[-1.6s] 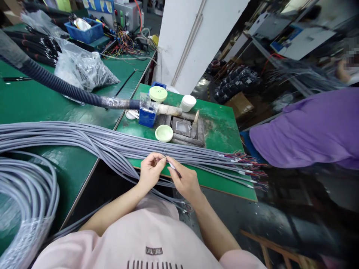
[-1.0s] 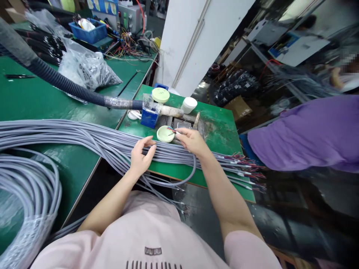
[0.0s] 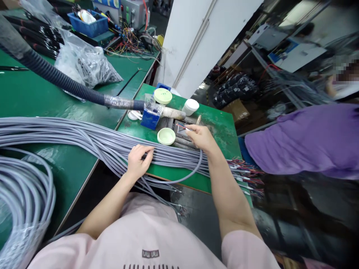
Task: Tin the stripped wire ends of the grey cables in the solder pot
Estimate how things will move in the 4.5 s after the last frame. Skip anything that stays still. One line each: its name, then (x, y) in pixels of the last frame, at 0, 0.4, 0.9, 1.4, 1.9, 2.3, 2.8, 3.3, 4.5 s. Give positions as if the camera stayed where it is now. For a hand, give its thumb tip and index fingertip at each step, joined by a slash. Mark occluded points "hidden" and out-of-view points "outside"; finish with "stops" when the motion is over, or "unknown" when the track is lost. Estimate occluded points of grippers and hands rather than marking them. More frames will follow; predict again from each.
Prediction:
grey cable with stripped wire ends: (194, 172) (189, 169) (194, 169) (185, 176) (194, 168) (190, 168) (196, 173) (192, 193) (185, 192)
left hand: (152, 151)/(156, 150) (152, 150)/(154, 149) (152, 151)/(155, 150) (151, 151)/(154, 150) (151, 151)/(154, 149) (151, 151)/(154, 150) (151, 150)/(154, 149) (178, 161)/(177, 155) (185, 171)/(186, 171)
right hand: (185, 131)/(181, 128) (187, 132)/(185, 129) (187, 130)/(184, 127) (167, 138)/(162, 136) (190, 131)/(187, 128) (188, 132)/(185, 131) (190, 135)/(186, 129) (183, 164)/(177, 154) (186, 167)/(185, 160)

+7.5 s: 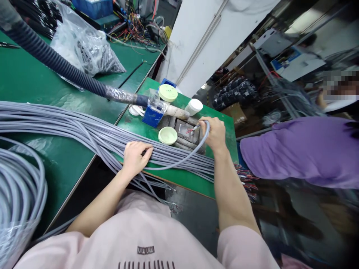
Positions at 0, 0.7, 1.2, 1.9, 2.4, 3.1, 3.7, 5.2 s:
grey cable with stripped wire ends: (190, 155) (187, 153) (213, 187) (203, 229) (198, 234) (201, 238) (193, 229) (187, 226)
left hand: (152, 148)/(153, 149) (153, 147)/(153, 148) (152, 148)/(153, 149) (190, 176)/(191, 185) (188, 181)/(191, 190) (196, 186)/(194, 199) (193, 186)/(190, 194) (184, 170)/(177, 171)
right hand: (200, 121)/(197, 123) (196, 121)/(194, 122) (219, 149)/(212, 146) (193, 196)/(189, 196) (184, 200)/(183, 203) (196, 210)/(195, 205) (190, 194)/(182, 204) (182, 187)/(178, 199)

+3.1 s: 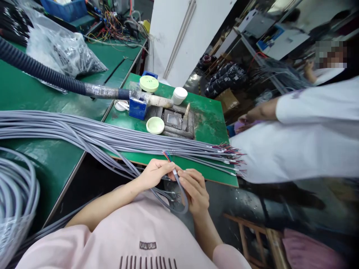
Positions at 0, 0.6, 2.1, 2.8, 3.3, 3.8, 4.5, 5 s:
grey cable with stripped wire ends: (185, 208) (178, 202) (172, 200) (170, 199) stops
left hand: (177, 163)/(180, 177) (174, 163)/(175, 173) (165, 151)/(162, 154) (163, 150)/(160, 152) (162, 149)/(159, 150) (163, 153)/(161, 154) (161, 158)/(158, 157) (161, 157)/(158, 157)
right hand: (183, 187)/(178, 180) (174, 173)/(169, 183) (166, 167)/(165, 180) (165, 166)/(162, 178) (164, 165)/(162, 177) (166, 166)/(163, 178) (168, 169)/(162, 180) (169, 168)/(163, 179)

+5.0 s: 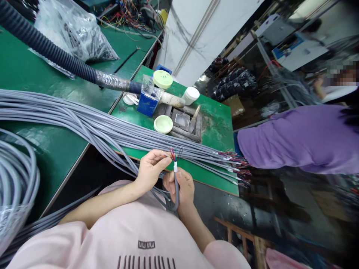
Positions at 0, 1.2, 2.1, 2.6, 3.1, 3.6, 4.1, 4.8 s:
grey cable with stripped wire ends: (177, 202) (182, 197) (180, 170) (179, 163) (184, 160) (185, 158) (185, 158) (191, 196)
left hand: (171, 159)/(167, 158) (179, 158)/(176, 158) (173, 147)/(172, 139) (162, 148)/(163, 144) (162, 148)/(163, 143) (163, 151)/(165, 144) (163, 151)/(165, 144) (167, 155)/(168, 152)
right hand: (177, 171)/(170, 182) (180, 156)/(179, 168) (173, 127)/(176, 138) (164, 121)/(169, 127) (176, 116)/(181, 123) (187, 117)/(188, 121) (186, 117)/(187, 122) (217, 193)/(220, 204)

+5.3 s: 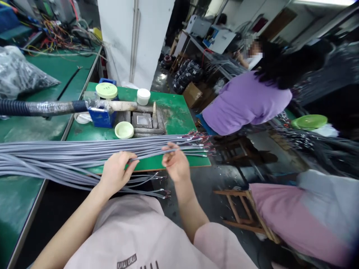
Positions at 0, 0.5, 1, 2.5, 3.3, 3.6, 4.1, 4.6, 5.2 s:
grey cable with stripped wire ends: hidden (157, 190) (152, 195) (148, 195) (143, 171) (145, 168) (146, 167) (159, 198) (165, 194)
left hand: (137, 161)/(137, 159) (142, 161)/(144, 159) (138, 162)/(137, 161) (133, 157)/(132, 158) (139, 153)/(135, 151) (140, 152)/(137, 152) (145, 152)/(140, 148) (146, 158)/(140, 154) (151, 168)/(149, 168)
right hand: (174, 148)/(168, 145) (155, 173)/(147, 174) (148, 175)/(140, 178) (144, 172)/(139, 176) (140, 172)/(141, 176) (143, 171)/(144, 178) (142, 171)/(148, 172) (143, 170)/(147, 177) (151, 161)/(146, 161)

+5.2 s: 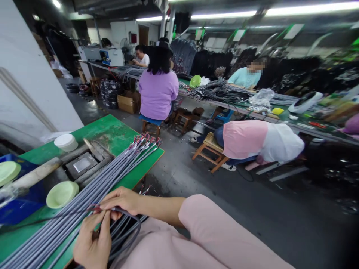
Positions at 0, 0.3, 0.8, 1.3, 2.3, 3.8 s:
grey cable with stripped wire ends: (136, 220) (124, 229) (106, 230) (92, 232) (116, 196) (121, 182)
left hand: (108, 212)/(105, 213) (98, 218)/(98, 218) (81, 221)/(83, 225) (54, 227)/(60, 230) (62, 226)/(61, 222) (62, 226)/(62, 222)
right hand: (100, 207)/(99, 209) (95, 215)/(89, 217) (83, 218)/(83, 217) (62, 224)/(64, 222) (61, 196)/(66, 195) (81, 165)/(86, 166)

